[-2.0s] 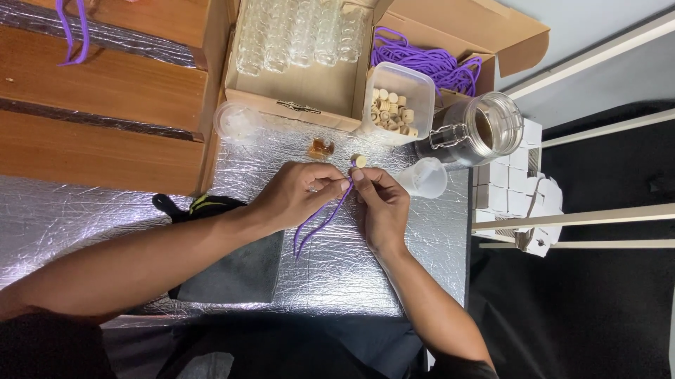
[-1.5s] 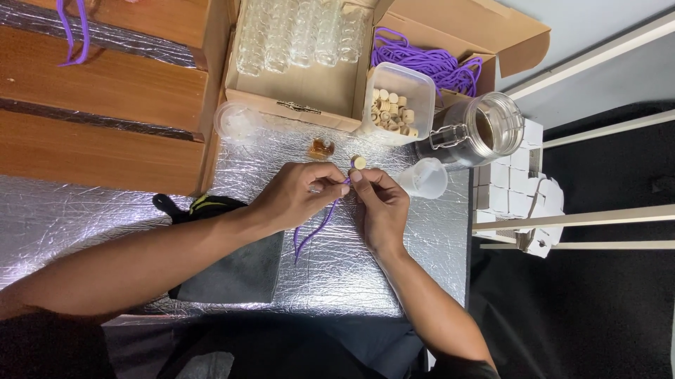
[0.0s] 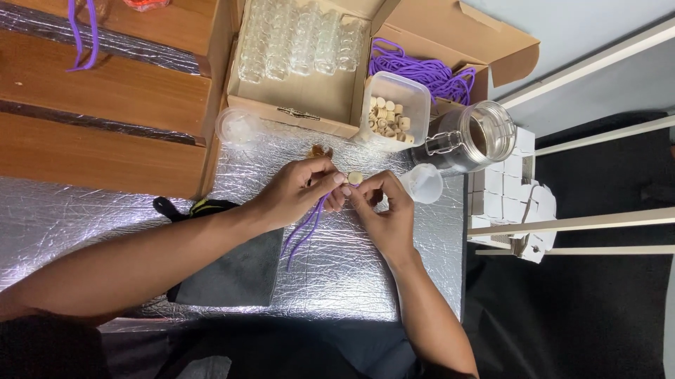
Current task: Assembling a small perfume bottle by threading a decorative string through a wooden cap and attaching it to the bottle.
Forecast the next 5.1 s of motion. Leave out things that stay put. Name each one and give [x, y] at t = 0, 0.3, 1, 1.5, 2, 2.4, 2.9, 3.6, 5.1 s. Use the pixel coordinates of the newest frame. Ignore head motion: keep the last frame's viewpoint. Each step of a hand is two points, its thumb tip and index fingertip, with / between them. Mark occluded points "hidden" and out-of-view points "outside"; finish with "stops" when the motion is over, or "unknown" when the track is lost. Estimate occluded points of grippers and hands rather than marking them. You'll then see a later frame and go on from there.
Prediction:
small glass bottle of amber perfume: [320, 153] [320, 153] [320, 153] [320, 153] [320, 153] [323, 154] [332, 166] [348, 190] [345, 185]
round wooden cap: [355, 178] [356, 182] [355, 185] [368, 180] [369, 179] [374, 173] [390, 162] [368, 169] [365, 173]
purple string: [308, 223] [293, 224] [288, 228] [323, 176] [325, 179] [323, 176] [348, 154] [331, 157] [315, 161]
left hand: [341, 178]/[341, 190] [340, 179]/[338, 192] [340, 184]/[338, 191] [313, 148]/[326, 154] [315, 166]/[317, 142] [318, 166]/[315, 152] [335, 176]/[330, 159] [339, 180]/[348, 179] [348, 193]/[359, 186]
right hand: [346, 188]/[358, 195] [356, 190]/[350, 173] [355, 192]/[353, 175] [370, 188]/[368, 171] [371, 187]/[371, 169] [373, 181]/[375, 163] [390, 173]/[396, 157] [369, 176]/[372, 161] [368, 177]/[369, 161]

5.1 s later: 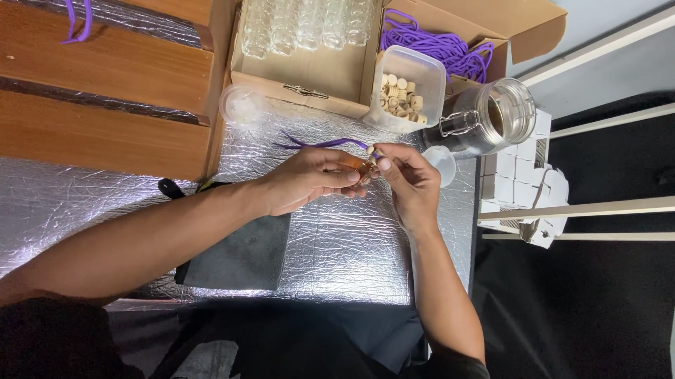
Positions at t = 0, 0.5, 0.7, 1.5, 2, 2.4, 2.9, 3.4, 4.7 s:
left hand: [358, 176]/[370, 169] [353, 164]/[360, 160] [349, 157]/[354, 161] [352, 159]/[362, 158] [347, 166]/[357, 161] [356, 177]/[362, 165] [350, 163]/[357, 161] [358, 174]/[364, 164] [355, 172]/[365, 168]

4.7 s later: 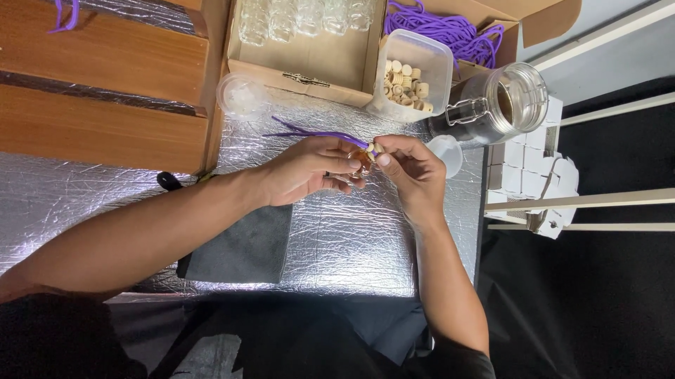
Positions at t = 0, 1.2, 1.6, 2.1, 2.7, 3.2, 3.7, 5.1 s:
small glass bottle of amber perfume: [360, 161] [358, 161] [361, 166] [361, 166] [362, 166] [363, 166] [363, 152] [350, 133]
round wooden cap: [378, 148] [378, 150] [378, 149] [378, 150] [378, 149] [379, 149] [382, 143] [357, 124]
purple string: [320, 134] [321, 132] [322, 132] [321, 131] [321, 130] [321, 130] [324, 115] [303, 95]
left hand: [358, 163]/[368, 159] [352, 149]/[361, 150] [353, 155]/[364, 151] [355, 157]/[364, 152] [355, 158]/[362, 152] [356, 158]/[361, 152] [348, 144]/[353, 138] [324, 149]/[343, 125]
right hand: [378, 154]/[379, 137] [378, 157]/[379, 141] [380, 158]/[381, 143] [382, 155]/[383, 142] [382, 157]/[384, 142] [381, 156]/[384, 142] [381, 151]/[387, 133] [379, 147]/[366, 136]

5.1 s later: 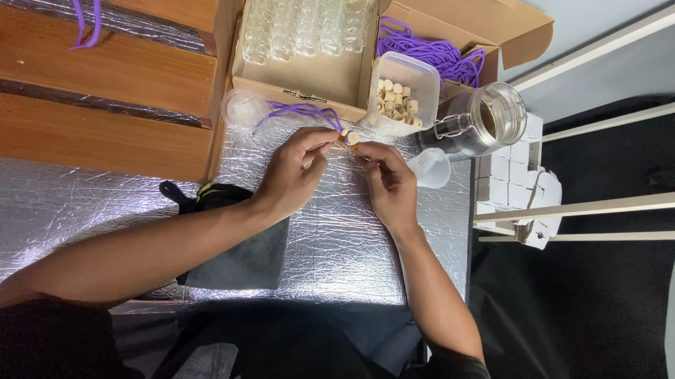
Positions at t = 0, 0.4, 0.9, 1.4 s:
right hand: [373, 159]/[360, 148] [365, 163]/[356, 144] [360, 161]/[352, 143] [357, 161]/[352, 143]

